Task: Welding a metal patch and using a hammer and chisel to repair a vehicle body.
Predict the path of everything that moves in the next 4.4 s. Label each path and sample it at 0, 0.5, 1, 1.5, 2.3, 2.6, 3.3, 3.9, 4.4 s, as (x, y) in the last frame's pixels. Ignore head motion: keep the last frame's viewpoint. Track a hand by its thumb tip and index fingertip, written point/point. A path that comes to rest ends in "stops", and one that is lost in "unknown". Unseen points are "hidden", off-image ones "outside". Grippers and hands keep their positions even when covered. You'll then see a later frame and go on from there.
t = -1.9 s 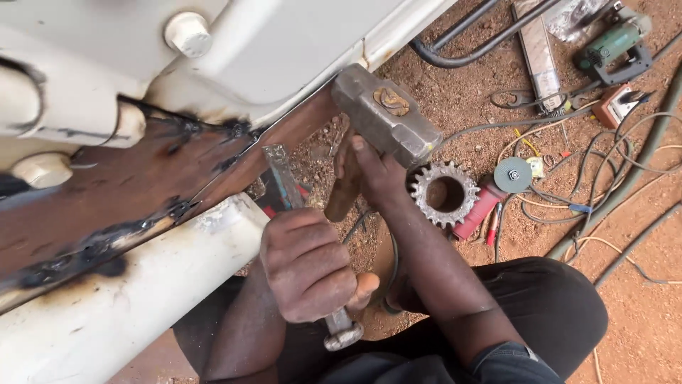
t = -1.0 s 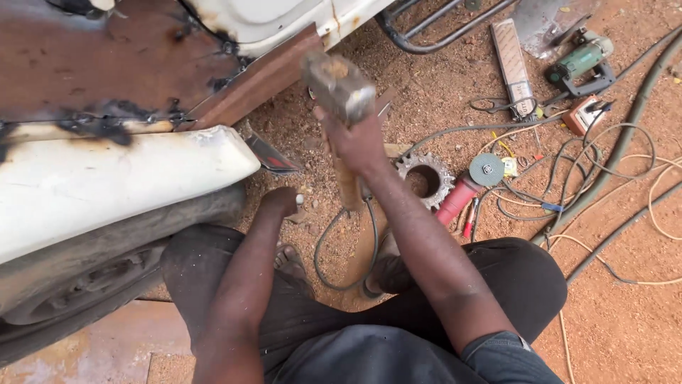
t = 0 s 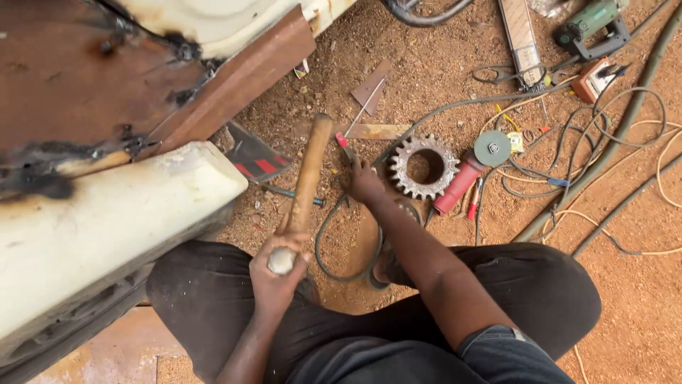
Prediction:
wooden-handled sledge hammer: (303, 201) (309, 205) (312, 202) (301, 191) (298, 171) (292, 173) (290, 183) (267, 184) (269, 183)
red and black welding electrode holder with rod: (348, 153) (349, 149) (437, 177) (474, 196) (489, 228) (503, 220) (504, 246) (476, 234) (468, 235)
left hand: (306, 252)/(295, 248) (362, 346)/(321, 323) (378, 276)/(345, 275) (368, 278)/(340, 279) (367, 270)/(341, 276) (355, 282)/(323, 280) (350, 285)/(318, 289) (321, 282)/(296, 286) (331, 282)/(307, 291)
right hand: (342, 180)/(356, 152) (349, 164)/(359, 152) (433, 176)/(429, 166) (481, 212)/(465, 198) (475, 282)/(467, 215) (460, 272)/(470, 211) (450, 292)/(515, 210) (444, 273)/(489, 203) (441, 274)/(480, 201)

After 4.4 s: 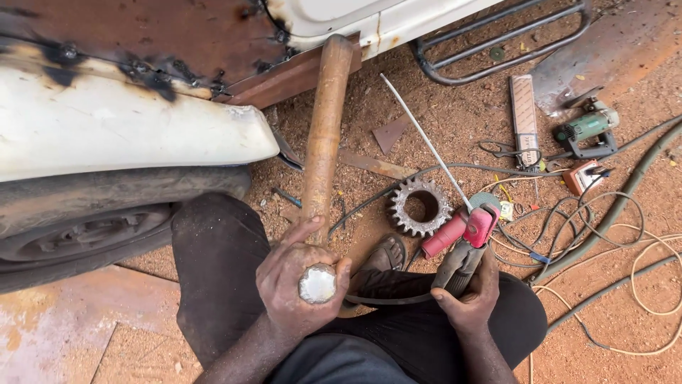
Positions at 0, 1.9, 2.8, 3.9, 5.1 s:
wooden-handled sledge hammer: (321, 165) (392, 163) (448, 151) (501, 63) (452, 72)
red and black welding electrode holder with rod: (468, 251) hidden outside outside outside
left hand: (346, 260)/(327, 259) (372, 198)/(368, 187) (431, 178)/(431, 165) (503, 102)/(502, 88) (498, 123)/(474, 129)

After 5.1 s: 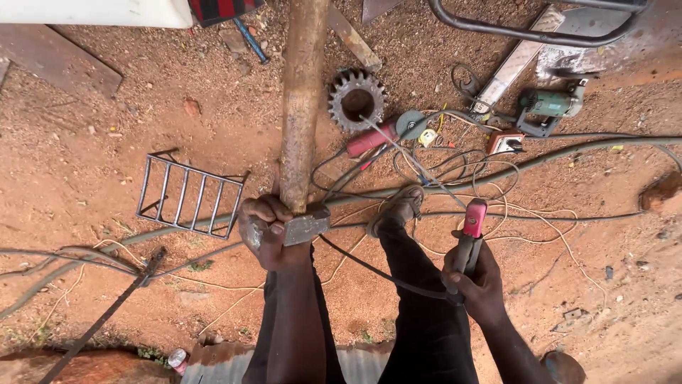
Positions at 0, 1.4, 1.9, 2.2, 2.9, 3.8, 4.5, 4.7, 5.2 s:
wooden-handled sledge hammer: (297, 144) (293, 143) (296, 161) (294, 157) (294, 161) stops
red and black welding electrode holder with rod: (468, 243) (488, 202) (482, 192) (499, 179) (498, 189) (496, 176) (500, 178) (507, 193) (502, 186)
left hand: (277, 223)/(267, 211) (274, 246)/(270, 232) (281, 259)/(275, 245) (282, 260)/(274, 245) (282, 259)/(278, 247) stops
right hand: (450, 274)/(457, 235) (452, 224)/(508, 165) (454, 214)/(507, 152) (472, 210)/(514, 138) (475, 210)/(524, 143) (478, 204)/(515, 137) (480, 209)/(517, 142) (484, 217)/(526, 160) (480, 210)/(518, 150)

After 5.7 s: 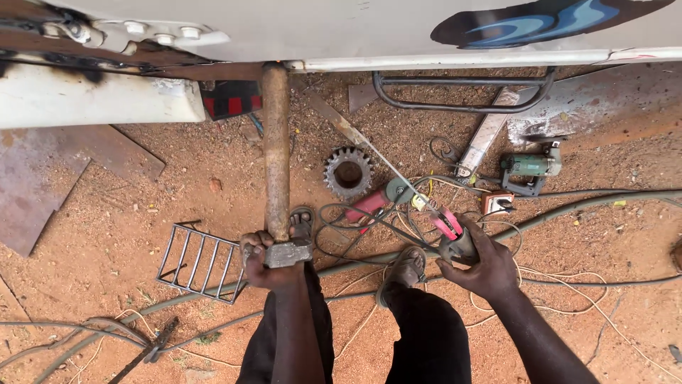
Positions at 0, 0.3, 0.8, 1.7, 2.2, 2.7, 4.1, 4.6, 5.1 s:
wooden-handled sledge hammer: (277, 176) (256, 175) (220, 184) (217, 183) (228, 171) stops
red and black welding electrode holder with rod: (454, 239) (425, 251) (355, 255) (345, 220) (338, 229) (326, 206) (327, 199) (339, 194) (348, 190)
left hand: (256, 254)/(257, 245) (235, 253)/(232, 243) (222, 238)/(214, 235) (235, 224)/(225, 224) (247, 223)/(236, 222) (243, 229)/(228, 228) stops
right hand: (440, 263)/(461, 215) (409, 281)/(437, 235) (333, 262)/(356, 241) (325, 240)/(360, 206) (316, 249)/(354, 211) (311, 224)/(332, 187) (315, 213)/(334, 182) (320, 213)/(338, 186) (328, 218)/(363, 172)

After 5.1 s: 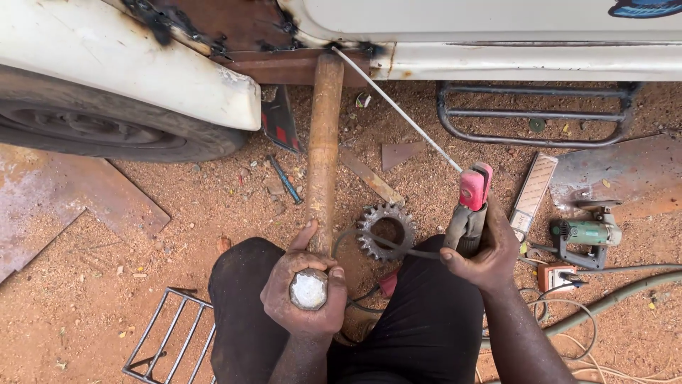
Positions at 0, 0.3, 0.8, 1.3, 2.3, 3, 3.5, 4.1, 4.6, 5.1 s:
red and black welding electrode holder with rod: (469, 211) (471, 210) (463, 207) (468, 214) (460, 213) (463, 214) (462, 211) (460, 215) (454, 210) (467, 235)
right hand: (445, 251)/(482, 188) (446, 248)/(486, 187) (439, 246)/(478, 183) (446, 245)/(479, 182) (434, 246)/(470, 188) (435, 245)/(475, 181) (434, 243)/(469, 181) (433, 246)/(475, 181) (427, 241)/(468, 177) (439, 269)/(478, 206)

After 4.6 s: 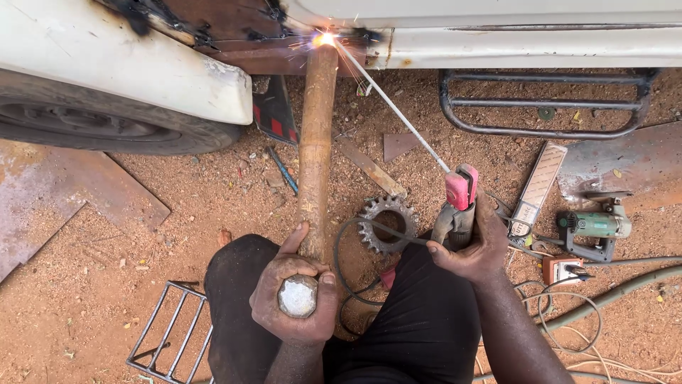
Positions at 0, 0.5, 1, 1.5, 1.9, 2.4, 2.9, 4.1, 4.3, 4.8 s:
wooden-handled sledge hammer: (313, 176) (313, 177) (310, 180) (316, 191) (312, 215) (300, 210) (283, 203) (282, 193) (283, 193) (281, 199)
red and black welding electrode holder with rod: (456, 209) (468, 234) (476, 273) (491, 324) (485, 308) (504, 320) (489, 323) (444, 218) (441, 206) (436, 226)
left hand: (326, 270)/(312, 268) (322, 269)/(312, 267) (322, 269)/(308, 264) (329, 258)/(322, 256) (327, 281)/(319, 282) (310, 269)/(302, 272) (284, 259)/(278, 261) (299, 267)/(291, 266) (291, 269)/(282, 268) (297, 272)/(286, 272)
right hand: (427, 241)/(471, 175) (439, 269)/(480, 205) (448, 306)/(487, 246) (548, 345)/(472, 282) (520, 325)/(474, 272) (539, 347)/(499, 285) (512, 350)/(487, 277) (419, 248)/(450, 184) (418, 238)/(447, 173) (411, 242)/(441, 198)

